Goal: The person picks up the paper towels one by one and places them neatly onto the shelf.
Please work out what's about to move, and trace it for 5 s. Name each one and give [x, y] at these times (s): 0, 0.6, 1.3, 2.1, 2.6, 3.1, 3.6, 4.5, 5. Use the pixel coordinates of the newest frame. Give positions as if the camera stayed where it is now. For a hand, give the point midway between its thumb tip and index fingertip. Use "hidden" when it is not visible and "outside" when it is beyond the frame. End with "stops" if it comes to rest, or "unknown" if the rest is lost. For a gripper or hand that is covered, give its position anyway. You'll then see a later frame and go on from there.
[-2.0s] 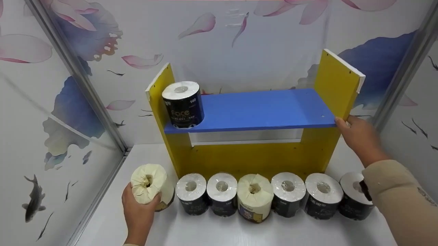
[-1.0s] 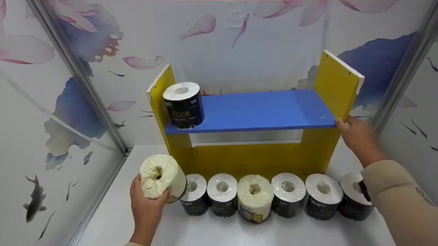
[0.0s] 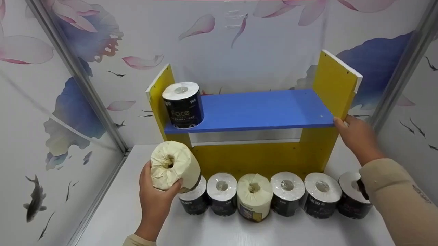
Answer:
cream-wrapped paper roll: [175, 167] [187, 158] [200, 136] [205, 117] [208, 109] [212, 103] [216, 100] [220, 98] [222, 98]
left hand: [170, 170] [181, 160] [194, 139] [199, 119] [202, 108] [208, 102] [214, 98] [219, 94] [221, 94]

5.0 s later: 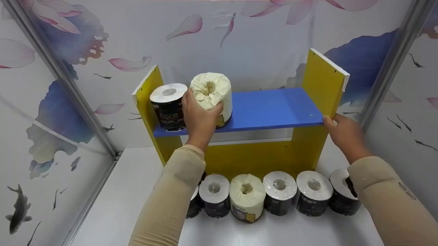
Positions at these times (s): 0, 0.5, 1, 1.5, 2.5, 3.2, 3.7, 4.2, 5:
left hand: [210, 95] [210, 94] [211, 93] [211, 92] [211, 92] [210, 92] [207, 94] [204, 104] [185, 135]

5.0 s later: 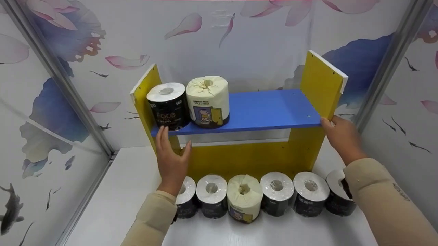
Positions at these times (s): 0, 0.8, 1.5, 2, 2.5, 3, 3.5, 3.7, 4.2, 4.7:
left hand: [183, 135] [177, 164] [178, 183] [181, 191] [182, 194] [183, 194] [183, 194] [182, 194] [181, 194] [179, 194]

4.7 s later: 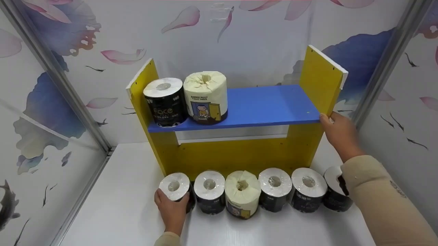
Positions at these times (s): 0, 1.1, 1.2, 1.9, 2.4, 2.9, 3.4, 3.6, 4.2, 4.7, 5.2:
black-wrapped paper roll: [177, 192] [173, 192] [172, 192] [171, 189] [170, 182] [169, 176] [173, 173] [176, 171] [183, 168] [189, 166] [197, 160]
left hand: [176, 190] [172, 191] [171, 191] [170, 188] [169, 182] [168, 177] [172, 175] [174, 173] [181, 170] [186, 168] [194, 161]

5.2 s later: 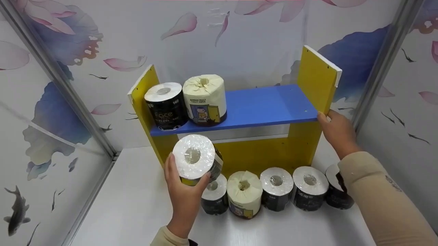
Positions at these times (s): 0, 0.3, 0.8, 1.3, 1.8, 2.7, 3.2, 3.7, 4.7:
black-wrapped paper roll: [197, 161] [202, 155] [212, 146] [221, 135] [228, 122] [234, 109] [237, 102] [241, 98] [246, 95]
left hand: [195, 162] [199, 156] [208, 148] [216, 137] [224, 124] [231, 108] [235, 101] [239, 97] [245, 92]

